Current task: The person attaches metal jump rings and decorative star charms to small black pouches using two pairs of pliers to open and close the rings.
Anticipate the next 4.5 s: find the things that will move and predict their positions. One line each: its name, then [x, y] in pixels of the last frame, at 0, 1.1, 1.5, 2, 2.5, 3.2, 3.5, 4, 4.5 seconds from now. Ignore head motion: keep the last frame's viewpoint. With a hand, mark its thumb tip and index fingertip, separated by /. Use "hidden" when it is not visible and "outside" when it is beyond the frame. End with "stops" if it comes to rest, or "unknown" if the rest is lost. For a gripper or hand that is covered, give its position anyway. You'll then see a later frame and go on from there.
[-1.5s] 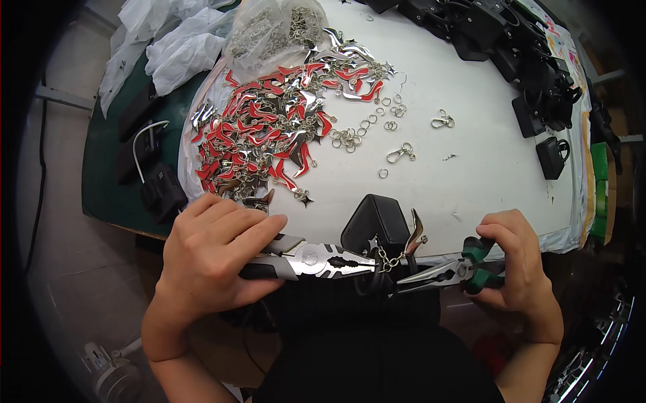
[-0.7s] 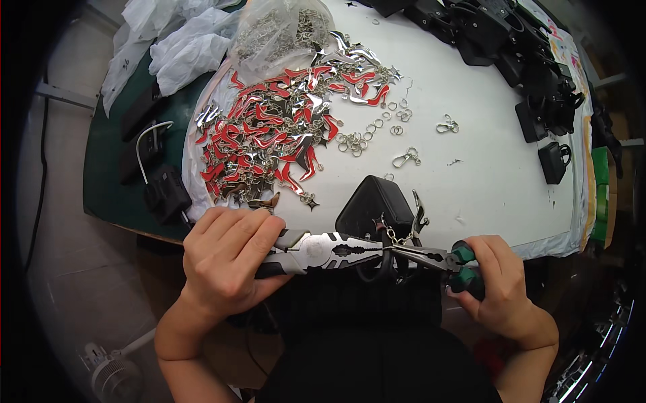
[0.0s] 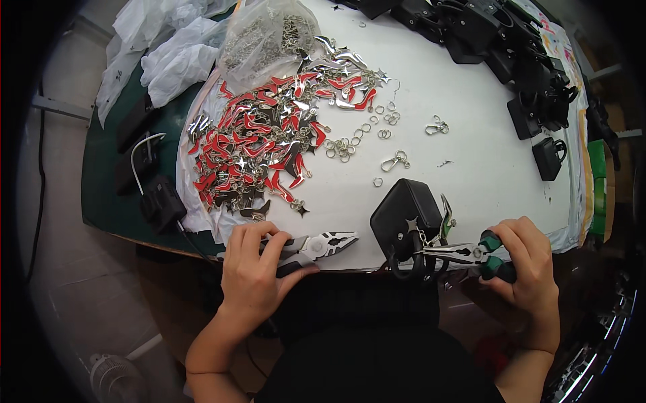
green-handled needle-nose pliers: [476, 254] [495, 167] stops
small black pouch with charm: [406, 220] [406, 228] [400, 233] [199, 311] hidden hidden hidden hidden hidden
small black pouch: hidden outside outside outside outside outside outside outside [411, 140]
silver swivel clasp: [395, 161] [395, 161] [395, 161] [395, 161] [395, 161] [409, 165] [416, 171] [457, 147] [462, 157]
silver jump ring: hidden hidden hidden hidden hidden [421, 166] [422, 173] [457, 137] [463, 150]
left hand: [307, 268]/[284, 239] [405, 245]/[398, 168] [385, 248]/[410, 183] [202, 343]/[178, 293] [305, 267]/[304, 230] [402, 168]/[402, 158] [411, 179]/[412, 167] [404, 12]/outside [406, 177]/[401, 122]
right hand: [476, 280]/[494, 229] [420, 224]/[417, 194] [416, 235]/[412, 208] [395, 140]/[398, 136] [417, 128]/[410, 120] [425, 165]/[418, 162] [428, 174]/[422, 168] [455, 148]/[463, 146] [466, 156]/[470, 152]

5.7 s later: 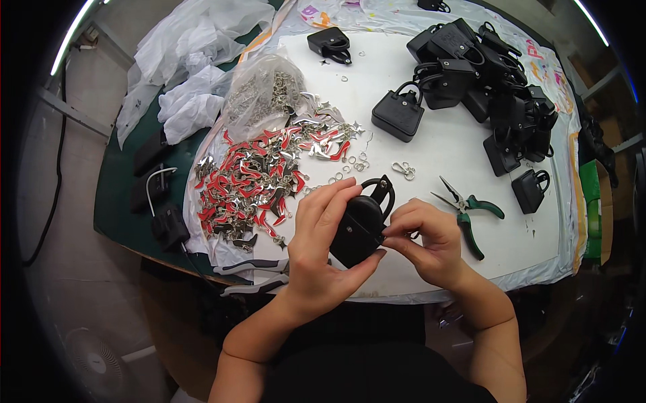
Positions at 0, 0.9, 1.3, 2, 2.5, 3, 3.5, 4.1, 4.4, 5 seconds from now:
grey-handled combination pliers: [275, 274] [275, 268] [297, 287] [297, 283] [284, 280] [278, 283] [274, 283] [274, 278] [274, 274] [282, 276]
green-handled needle-nose pliers: [463, 207] [463, 207] [463, 207] [463, 207] [426, 277] [407, 289] [407, 292] [407, 292] [408, 285] [422, 269]
small black pouch: [356, 230] [355, 265] [352, 274] [362, 281] [353, 284] [339, 287] [336, 288] [334, 285] [333, 277] [343, 259]
silver swivel clasp: hidden hidden hidden [378, 269] [365, 268] [347, 272] [346, 268] [343, 263] [347, 255] [369, 241]
silver jump ring: [384, 239] hidden hidden [358, 286] [346, 287] [335, 290] [337, 288] [337, 281] [340, 276] [366, 259]
left hand: [373, 247]/[357, 186] [264, 295]/[248, 282] [273, 307]/[251, 285] [266, 294]/[242, 282] [266, 288]/[244, 251] [263, 294]/[237, 257] [253, 287]/[227, 246] [255, 278]/[226, 239] [253, 279]/[227, 237] [274, 291]/[244, 262]
right hand: [384, 241]/[387, 230] [381, 261]/[384, 254] [364, 284]/[370, 278] [456, 241]/[484, 192] [431, 296]/[447, 247] [418, 310]/[434, 257] [412, 325]/[423, 273] [411, 329]/[418, 280] [409, 318]/[425, 266] [425, 302]/[436, 257]

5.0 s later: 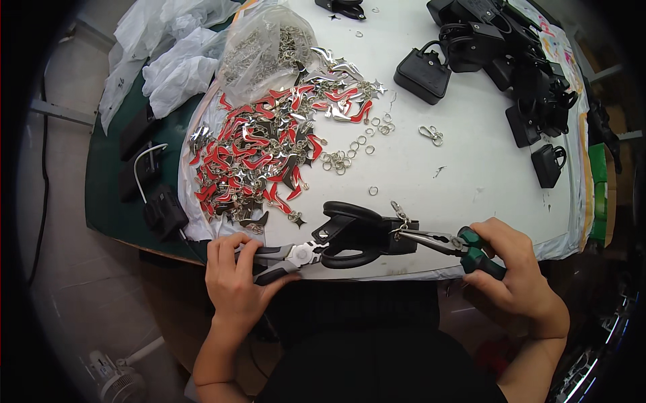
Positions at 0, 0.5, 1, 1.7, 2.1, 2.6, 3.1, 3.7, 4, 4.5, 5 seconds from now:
green-handled needle-nose pliers: [457, 244] [475, 225] [505, 158] stops
small black pouch: [371, 235] [385, 248] [379, 249] [388, 237] stops
silver swivel clasp: [401, 214] [402, 230] [397, 231] hidden hidden hidden hidden hidden hidden hidden hidden
red high-heel and star charm: hidden hidden hidden hidden hidden [339, 96] [376, 121] [360, 131] [367, 137] [385, 158] [384, 157]
silver jump ring: hidden hidden hidden [382, 161] [401, 165] [407, 163] [411, 160] [413, 154] [405, 163] [396, 176] [395, 174]
left hand: [290, 273]/[255, 244] [361, 270]/[349, 194] [359, 273]/[351, 201] [333, 155]/[335, 124] [326, 117]/[323, 107] [326, 104]/[328, 100] [358, 97]/[362, 100] [356, 119]/[351, 118] [356, 118]/[358, 117] [394, 175]/[387, 143] [389, 179]/[389, 153]
right hand: [459, 279]/[471, 231] [481, 257]/[482, 215] [492, 179]/[508, 145] [386, 162]/[389, 158] [406, 173]/[396, 163] [412, 162]/[402, 160] [417, 163]/[411, 153] [421, 157]/[413, 149] [412, 165]/[407, 160] [400, 181]/[397, 177] [402, 180]/[398, 172]

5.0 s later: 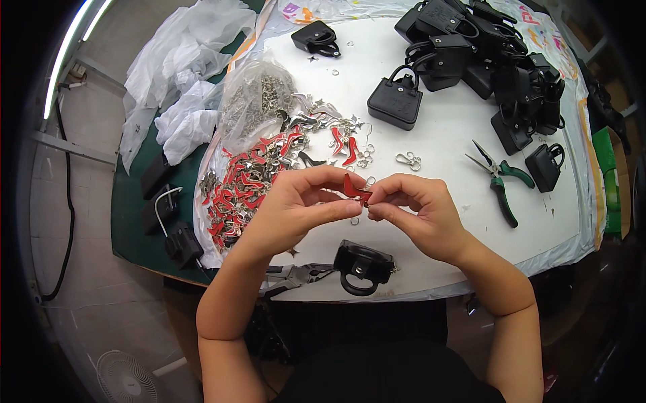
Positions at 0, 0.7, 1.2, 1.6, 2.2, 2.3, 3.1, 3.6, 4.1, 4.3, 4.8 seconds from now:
small black pouch: [363, 263] [363, 263] [363, 263] [365, 263] [373, 286] [370, 290] [370, 291] [375, 300] [368, 295] [365, 292] [366, 268]
red high-heel and star charm: [354, 190] [343, 197] [346, 217] [376, 205] hidden hidden hidden hidden hidden [393, 285] hidden
silver jump ring: [367, 205] [372, 207] [377, 204] [392, 192] [388, 313] [389, 291] [380, 261] [381, 262] [383, 273] [382, 273] [385, 284]
left hand: [358, 211]/[361, 186] [337, 188]/[344, 184] [325, 219]/[329, 212] [375, 295]/[346, 273] [359, 260]/[361, 240] [363, 265]/[363, 246] [372, 272]/[358, 256] [379, 285]/[366, 273] [379, 285]/[364, 265] [375, 283]/[361, 266] [377, 291]/[370, 291]
right hand: [373, 210]/[371, 203] [381, 208]/[376, 203] [380, 208]/[377, 201] [394, 200]/[391, 196] [394, 311]/[394, 308] [393, 291]/[393, 285] [380, 271]/[378, 259] [377, 277]/[384, 269] [384, 283]/[381, 268] [385, 292]/[382, 275] [393, 289]/[398, 285]

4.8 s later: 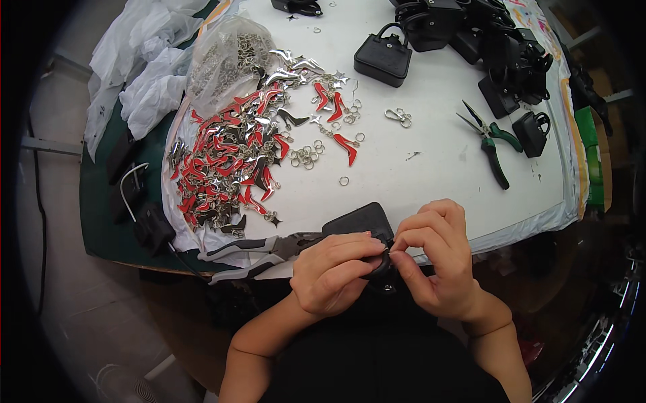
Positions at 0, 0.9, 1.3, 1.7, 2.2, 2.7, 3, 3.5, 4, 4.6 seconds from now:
grey-handled combination pliers: [280, 250] [280, 249] [276, 257] [313, 278] [313, 285] [286, 267] [276, 273] [273, 276] [272, 268] [277, 259]
green-handled needle-nose pliers: [487, 133] [487, 133] [487, 133] [487, 133] [487, 133] [493, 133] [454, 247] [435, 270] [430, 266] [432, 254]
small black pouch: [363, 232] [375, 237] [371, 245] [369, 248] [366, 250] [344, 233] [339, 236] [335, 237] [333, 229] [339, 223]
red high-heel and star charm: hidden hidden hidden hidden hidden [385, 250] [382, 256] [378, 255] [383, 247] [387, 235]
silver jump ring: [386, 249] [393, 270] [390, 276] [383, 283] [382, 290] [360, 271] [355, 279] [350, 279] [357, 264] [362, 251]
left hand: [376, 258]/[372, 257] [278, 271]/[256, 258] [272, 280]/[251, 271] [284, 298]/[270, 282] [274, 307]/[268, 288] [250, 280]/[240, 262] [257, 280]/[254, 250] [256, 282]/[249, 252] [252, 279]/[251, 240] [258, 265]/[254, 231]
right hand: [394, 254]/[400, 249] [399, 273]/[405, 265] [397, 279]/[401, 270] [390, 286]/[395, 274] [388, 292]/[395, 280] [492, 153]/[504, 127] [456, 265]/[466, 211] [443, 287]/[449, 230] [424, 301]/[435, 244] [429, 286]/[442, 234]

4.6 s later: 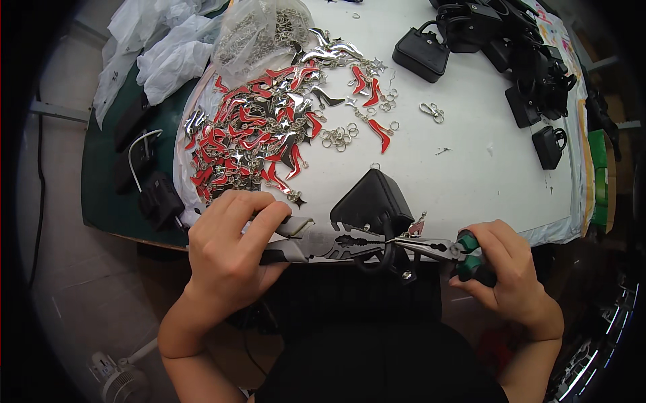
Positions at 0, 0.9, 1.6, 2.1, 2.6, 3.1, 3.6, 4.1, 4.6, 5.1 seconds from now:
grey-handled combination pliers: [311, 242] [309, 224] stops
green-handled needle-nose pliers: [454, 250] [486, 173] [485, 167] stops
small black pouch: [371, 210] [386, 252] [365, 280] [204, 308] hidden hidden hidden hidden hidden hidden
silver swivel clasp: hidden [381, 309] [366, 340] hidden hidden hidden hidden hidden hidden hidden
silver jump ring: hidden [376, 288] [354, 295] hidden hidden hidden hidden hidden hidden hidden
silver swivel clasp: hidden hidden hidden hidden hidden hidden hidden [338, 131] [344, 143] [350, 149]
left hand: [276, 247]/[280, 210] [375, 314]/[398, 212] [363, 355]/[388, 242] [202, 364]/[186, 305] [269, 333]/[286, 264] [372, 99]/[354, 80] [354, 96]/[343, 95] [334, 135]/[330, 138] [333, 147]/[329, 148] [339, 153]/[335, 154]
right hand: [448, 282]/[468, 230] [477, 202]/[490, 167] [413, 213]/[394, 178] outside outside [396, 133]/[403, 126] [391, 136]/[396, 129] [385, 135]/[385, 126] [390, 127]/[392, 127] [387, 142]/[375, 130]

